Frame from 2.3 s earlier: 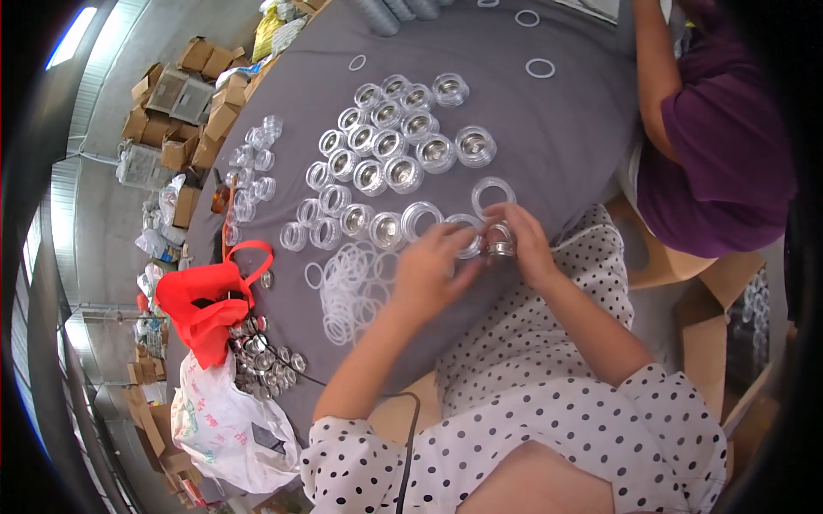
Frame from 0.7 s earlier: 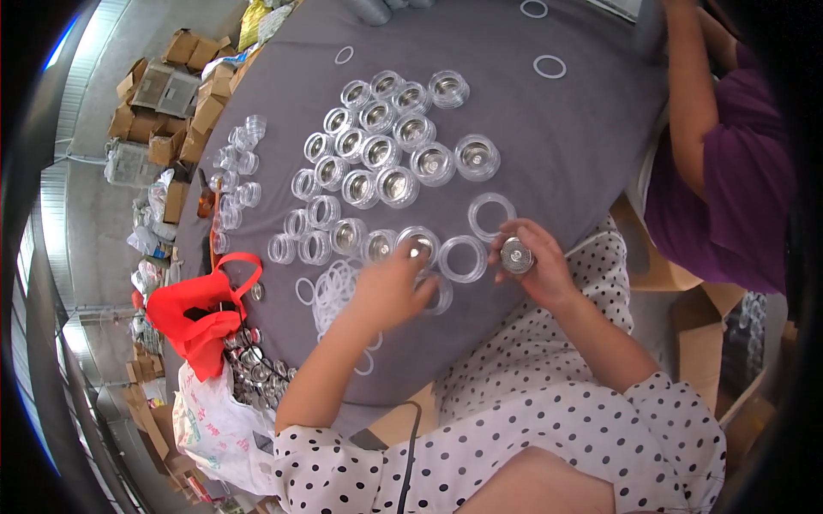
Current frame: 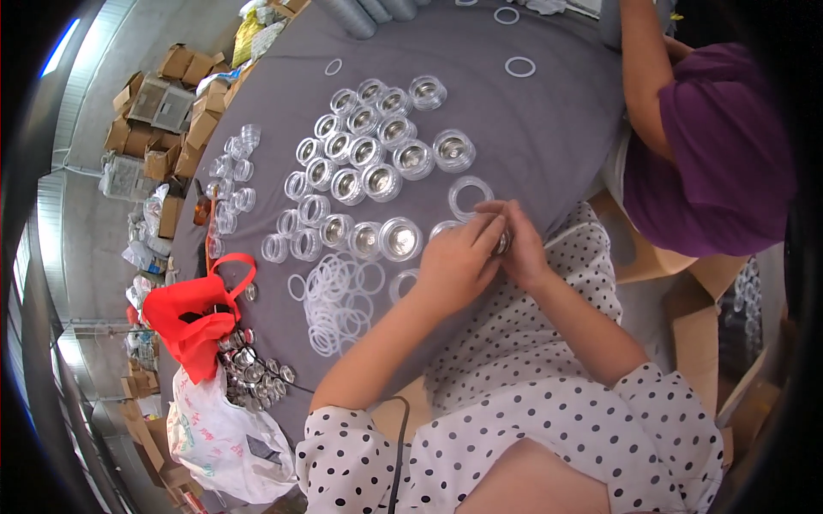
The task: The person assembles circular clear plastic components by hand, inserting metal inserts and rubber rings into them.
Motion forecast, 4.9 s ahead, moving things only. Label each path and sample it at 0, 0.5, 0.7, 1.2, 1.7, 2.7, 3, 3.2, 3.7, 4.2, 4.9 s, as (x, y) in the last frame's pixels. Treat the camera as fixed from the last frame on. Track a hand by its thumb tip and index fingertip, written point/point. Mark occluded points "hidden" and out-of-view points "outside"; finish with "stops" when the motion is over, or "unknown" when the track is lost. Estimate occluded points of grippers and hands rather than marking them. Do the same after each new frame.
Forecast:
round metal insert: (499, 240) (452, 242) stops
round metal insert: (503, 240) (493, 242) (495, 241) (497, 240) (497, 254) (409, 290) stops
round metal insert: hidden hidden hidden hidden hidden hidden hidden hidden hidden (291, 310) (289, 241)
left hand: (494, 259)/(499, 216) (445, 265)/(439, 244) (449, 273)/(450, 246) (459, 280)/(459, 247) (481, 270)/(483, 237) (415, 328)/(414, 297) (416, 315)/(408, 284) (354, 305)/(339, 286) (287, 355)/(271, 356) (295, 321)/(290, 318) (290, 259)/(287, 252)
right hand: (510, 202)/(482, 206) (498, 211)/(477, 218) (500, 211)/(479, 218) (504, 212)/(483, 218) (511, 219)/(483, 217) (507, 249)/(491, 248) (506, 240)/(491, 241) (518, 235)/(502, 235) (511, 243)/(496, 244) (506, 248)/(493, 250) (502, 255)/(493, 258)

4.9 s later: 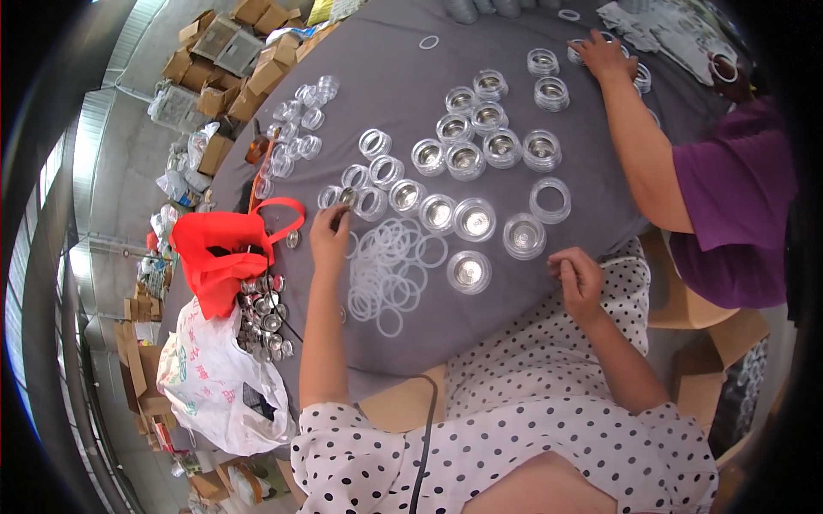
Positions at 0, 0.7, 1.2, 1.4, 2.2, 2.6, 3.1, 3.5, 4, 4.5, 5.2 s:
round metal insert: (347, 198) (355, 203) (367, 206) (368, 205) (365, 202) (367, 215) stops
round metal insert: hidden hidden hidden hidden (326, 202) (326, 202) (311, 185) (326, 190) (328, 194) (334, 194) (328, 198)
left hand: (346, 216)/(343, 208) (350, 210)/(351, 195) (364, 237)/(366, 210) (364, 237)/(369, 216) (357, 232)/(366, 213) (341, 214)/(342, 200) (322, 195)/(322, 185) (337, 216)/(332, 202) (336, 213)/(334, 197) (341, 216)/(339, 204) (324, 323)/(315, 318)

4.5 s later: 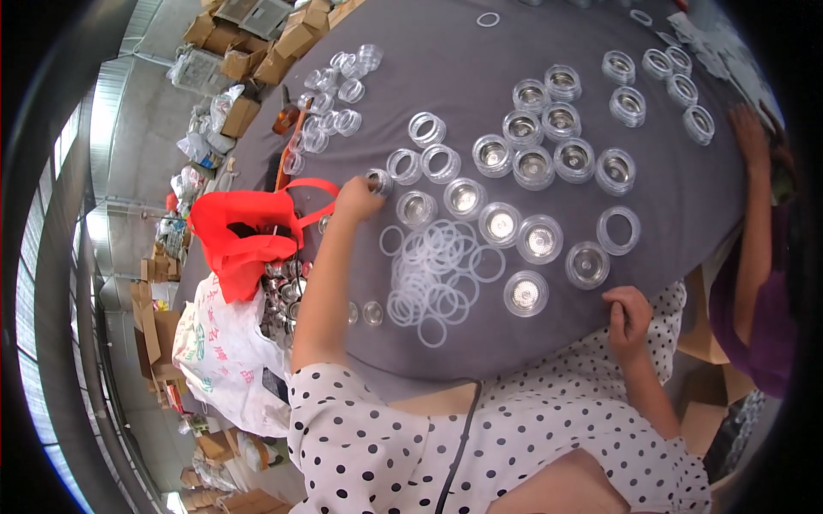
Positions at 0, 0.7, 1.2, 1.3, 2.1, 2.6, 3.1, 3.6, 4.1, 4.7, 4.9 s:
round metal insert: (352, 312) (344, 311) (429, 158) (432, 159) (433, 158) (430, 159) (437, 161) (441, 167) stops
round metal insert: (373, 314) (373, 314) (373, 314) (373, 314) (373, 314) (373, 314) (373, 314) (373, 314) (373, 314) (369, 310) (357, 268)
left hand: (378, 202)/(376, 188) (353, 314)/(343, 308) (419, 169)/(421, 159) (419, 169)/(424, 159) (426, 191)/(427, 168) (420, 180)/(428, 167) (425, 178)/(428, 164) (422, 188)/(432, 169) (422, 192)/(436, 174) (372, 321)/(362, 308) (362, 275)/(356, 265)
right hand: (616, 302)/(610, 300) (611, 295)/(606, 296) (607, 285)/(610, 283) (606, 288)/(609, 285) (605, 301)/(606, 295) (604, 292)/(606, 290) (605, 290)/(610, 290) (604, 291)/(608, 289) (605, 292)/(607, 290) (610, 287)/(611, 284) (612, 287)/(613, 286)

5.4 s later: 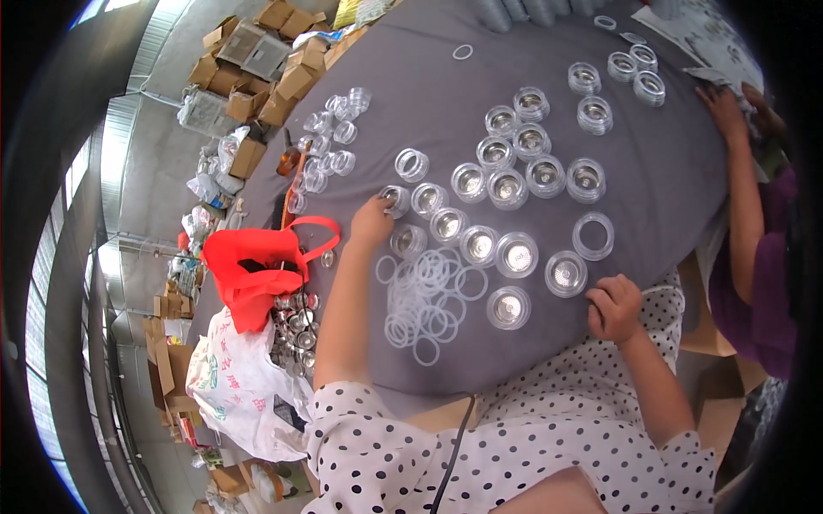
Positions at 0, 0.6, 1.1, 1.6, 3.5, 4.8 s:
round metal insert: (328, 258) (328, 258) (310, 250) (384, 167) (422, 162) (422, 162)
left hand: (383, 214)/(389, 200) (389, 220)/(395, 206) (330, 241)/(322, 236) (385, 181)/(384, 173) (302, 292)/(277, 296) (325, 257)/(311, 248)
right hand: (593, 305)/(594, 296) (595, 307)/(594, 298) (594, 300)/(594, 294) (596, 305)/(596, 298) (610, 292)/(609, 284) (610, 301)/(614, 292)

